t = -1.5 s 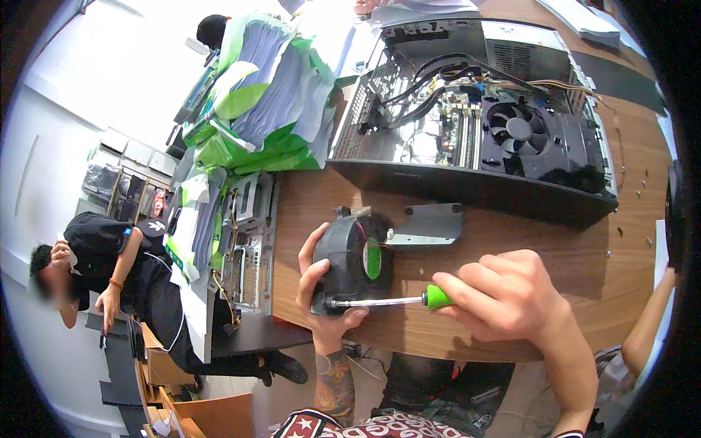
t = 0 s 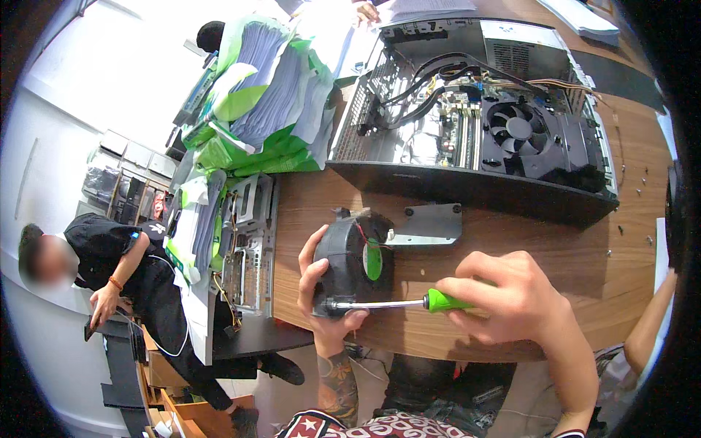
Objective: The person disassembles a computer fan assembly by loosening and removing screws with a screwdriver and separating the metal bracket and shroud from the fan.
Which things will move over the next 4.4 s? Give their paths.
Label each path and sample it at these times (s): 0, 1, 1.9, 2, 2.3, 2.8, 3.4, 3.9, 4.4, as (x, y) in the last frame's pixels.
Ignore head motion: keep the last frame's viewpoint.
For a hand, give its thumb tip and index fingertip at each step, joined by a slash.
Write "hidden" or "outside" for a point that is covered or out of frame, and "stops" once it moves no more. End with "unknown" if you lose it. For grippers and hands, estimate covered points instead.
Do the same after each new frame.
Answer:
green-handled screwdriver: (424, 302) (426, 286) (431, 291) (433, 291) (431, 291) (441, 289) (442, 297) (449, 287) (452, 288)
left hand: (377, 316)/(327, 260) (296, 352)/(285, 293) (534, 434)/(565, 418) (535, 431)/(565, 414) outside/(566, 430) (534, 434)/(566, 415) (349, 397)/(360, 370) (358, 342)/(311, 243) (384, 314)/(321, 244)
right hand: (452, 314)/(443, 289) (432, 278)/(451, 276) (438, 285)/(456, 280) (438, 284)/(456, 280) (437, 285)/(455, 280) (443, 286)/(460, 280) (448, 293)/(465, 288) (457, 275)/(473, 274) (459, 273)/(475, 273)

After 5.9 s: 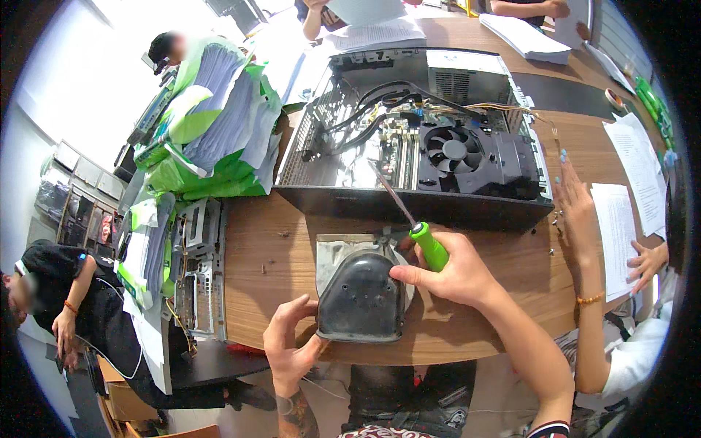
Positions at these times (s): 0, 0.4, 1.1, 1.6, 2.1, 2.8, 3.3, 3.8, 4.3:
green-handled screwdriver: (416, 227) (421, 225) (429, 219) (419, 233) (431, 222) (442, 219) (443, 211) (442, 208) (435, 211)
black blower fan with green label: (363, 290) (362, 291) (364, 290) (352, 293) (349, 282) (378, 278) (394, 287) (403, 286) (390, 281)
left hand: (332, 329)/(305, 294) (328, 332)/(315, 308) (333, 334)/(323, 307) (348, 314)/(313, 287) (351, 310)/(304, 269) (374, 328)/(373, 314) (399, 352)/(423, 360) (417, 366)/(414, 358) (420, 349)/(425, 352)
right hand: (393, 276)/(420, 265) (396, 269)/(414, 262) (409, 254)/(426, 256) (401, 273)/(424, 273) (406, 253)/(431, 262) (409, 261)/(430, 265) (418, 244)/(423, 252) (418, 236)/(424, 248) (420, 236)/(433, 246)

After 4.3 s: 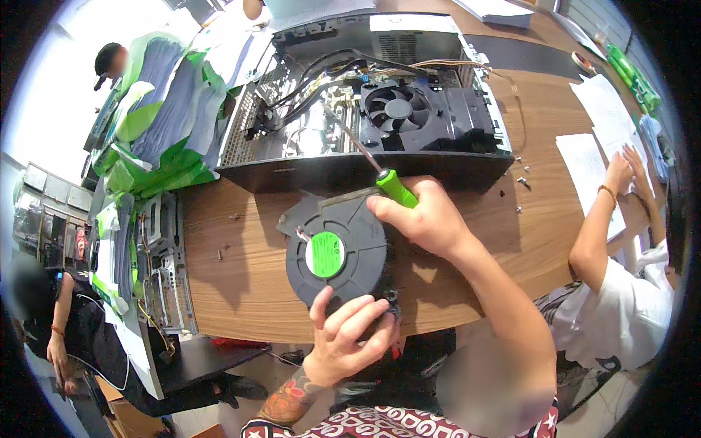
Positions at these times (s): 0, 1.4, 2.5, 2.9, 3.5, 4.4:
green-handled screwdriver: (383, 174) (372, 201) (381, 191) (375, 198) (373, 198) (358, 207)
black blower fan with green label: (340, 252) (316, 253) (320, 253) (318, 253) stops
small silver screw: (219, 254) (219, 254) (219, 254) (222, 254) (210, 270) (340, 315)
left hand: (387, 322)/(391, 325) (343, 324)/(321, 316) (266, 305)/(255, 297) (224, 261)/(214, 256) (213, 277)/(208, 271) (329, 321)/(332, 314)
right hand: (369, 202)/(386, 212) (361, 228)/(382, 245) (368, 209)/(398, 209) (364, 215)/(394, 211) (363, 216)/(393, 210) (354, 226)/(388, 217)

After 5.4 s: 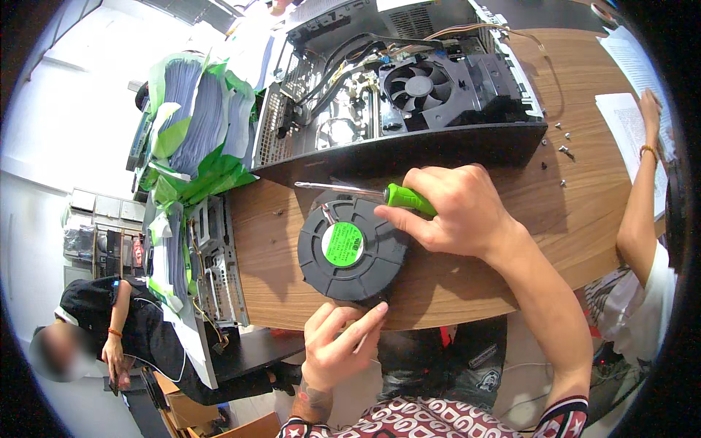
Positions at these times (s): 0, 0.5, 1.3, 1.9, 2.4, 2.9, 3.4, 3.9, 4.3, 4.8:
green-handled screwdriver: (387, 192) (387, 191) (400, 169) (349, 195) (309, 241) (309, 279) (319, 273) (325, 266) (329, 297) (397, 296)
left hand: (372, 320)/(383, 304) (283, 288)/(282, 278) (294, 186)/(291, 189) (315, 190)/(313, 189) (320, 203)/(329, 198) (324, 205)/(334, 198) (326, 208)/(334, 198) (323, 210)/(332, 199) (331, 212)/(338, 200) (333, 209)/(339, 201)

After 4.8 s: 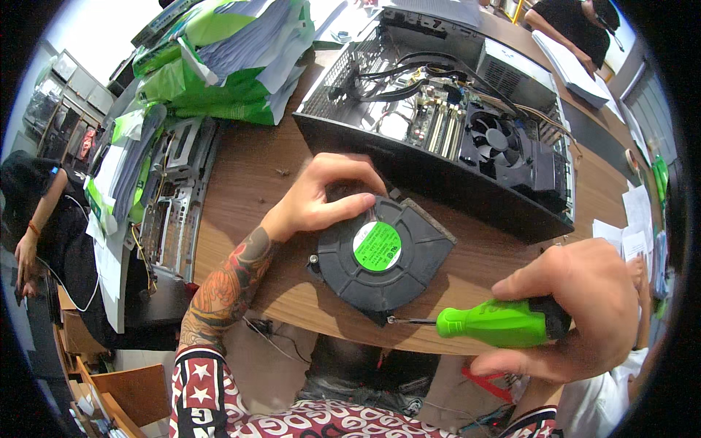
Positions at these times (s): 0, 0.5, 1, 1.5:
green-handled screwdriver: (466, 324) (467, 332) (464, 332) (459, 338)
right hand: (477, 375)/(508, 297) (469, 368)/(486, 311) (478, 361)/(500, 319) (487, 368)/(490, 323)

